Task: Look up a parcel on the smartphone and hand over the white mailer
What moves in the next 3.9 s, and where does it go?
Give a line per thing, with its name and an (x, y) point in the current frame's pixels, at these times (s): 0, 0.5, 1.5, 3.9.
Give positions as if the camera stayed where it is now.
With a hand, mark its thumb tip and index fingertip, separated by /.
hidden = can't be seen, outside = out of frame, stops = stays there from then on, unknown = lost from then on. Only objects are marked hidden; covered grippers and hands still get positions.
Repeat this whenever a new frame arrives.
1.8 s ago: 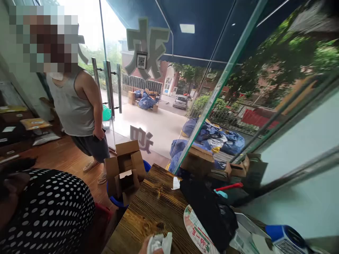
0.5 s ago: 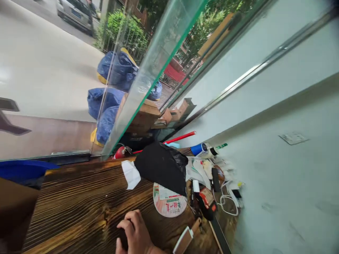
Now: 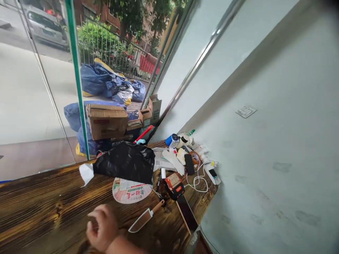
smartphone: (187, 214) (186, 213) (232, 243) outside
right hand: (90, 226)/(91, 213) (187, 223)/(189, 209) outside/(217, 224) (245, 243)/(223, 233)

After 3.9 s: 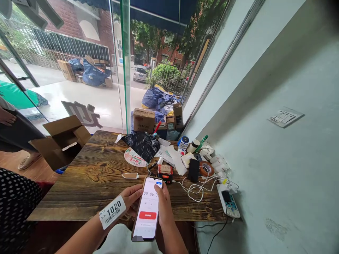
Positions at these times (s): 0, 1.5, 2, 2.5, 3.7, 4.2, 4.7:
smartphone: (148, 209) (144, 195) (143, 195) (144, 195) (144, 193) (144, 197) (144, 199)
white barcode label marked 1020: (112, 212) (109, 206) (108, 205) (107, 204) (107, 202) (108, 207) (113, 201)
left hand: (146, 190)/(150, 190) (141, 179)/(143, 178) (141, 178)/(145, 178) (140, 177)/(144, 177) (140, 175)/(144, 174) (141, 179)/(146, 180) unknown
right hand: (154, 182)/(153, 181) (147, 194)/(145, 189) (147, 198)/(153, 176) (150, 195)/(150, 182) (145, 205)/(148, 183) (155, 180)/(149, 181) (158, 181)/(149, 183)

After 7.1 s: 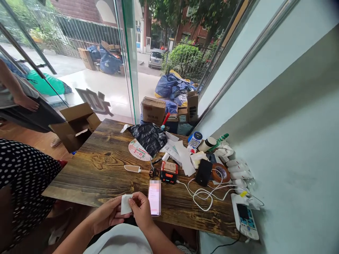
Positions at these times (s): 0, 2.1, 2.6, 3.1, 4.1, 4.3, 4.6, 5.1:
smartphone: (155, 198) (160, 204) (158, 204) (153, 193) outside outside hidden hidden
right hand: (128, 199)/(129, 200) (158, 194)/(161, 200) (159, 195)/(161, 200) (147, 201)/(157, 193) outside/(23, 247) outside unknown

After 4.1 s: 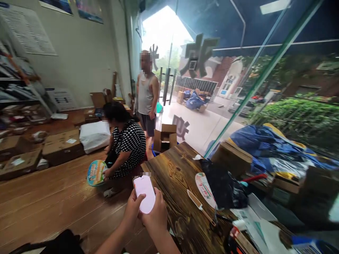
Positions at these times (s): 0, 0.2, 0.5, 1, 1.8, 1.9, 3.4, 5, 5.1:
smartphone: (145, 193) (118, 192) (88, 195) (75, 195) (67, 193) (66, 193) (67, 195) hidden hidden
left hand: (146, 193)/(143, 187) (114, 186)/(117, 185) (76, 185)/(88, 188) (71, 192)/(73, 189) (56, 189)/(65, 190) (48, 191)/(64, 190) (45, 196)/(66, 192) unknown
right hand: (140, 207)/(152, 188) (114, 207)/(128, 186) (87, 212)/(99, 187) (75, 209)/(83, 186) (69, 205)/(75, 184) (69, 207)/(74, 184) (67, 208)/(72, 185) unknown

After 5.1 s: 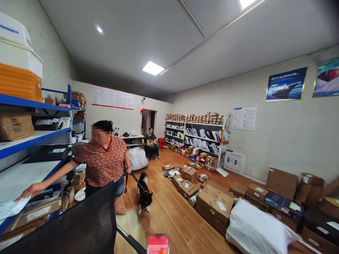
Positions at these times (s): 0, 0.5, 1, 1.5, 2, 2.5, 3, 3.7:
white plastic mailer: (12, 209) (12, 209) (12, 209) outside outside outside outside outside

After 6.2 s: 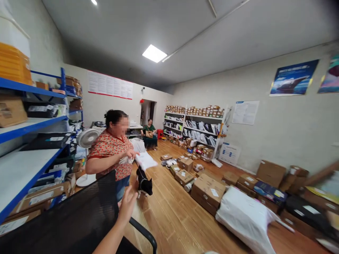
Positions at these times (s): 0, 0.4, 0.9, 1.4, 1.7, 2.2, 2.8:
left hand: (139, 189)/(135, 186) outside outside outside outside outside outside

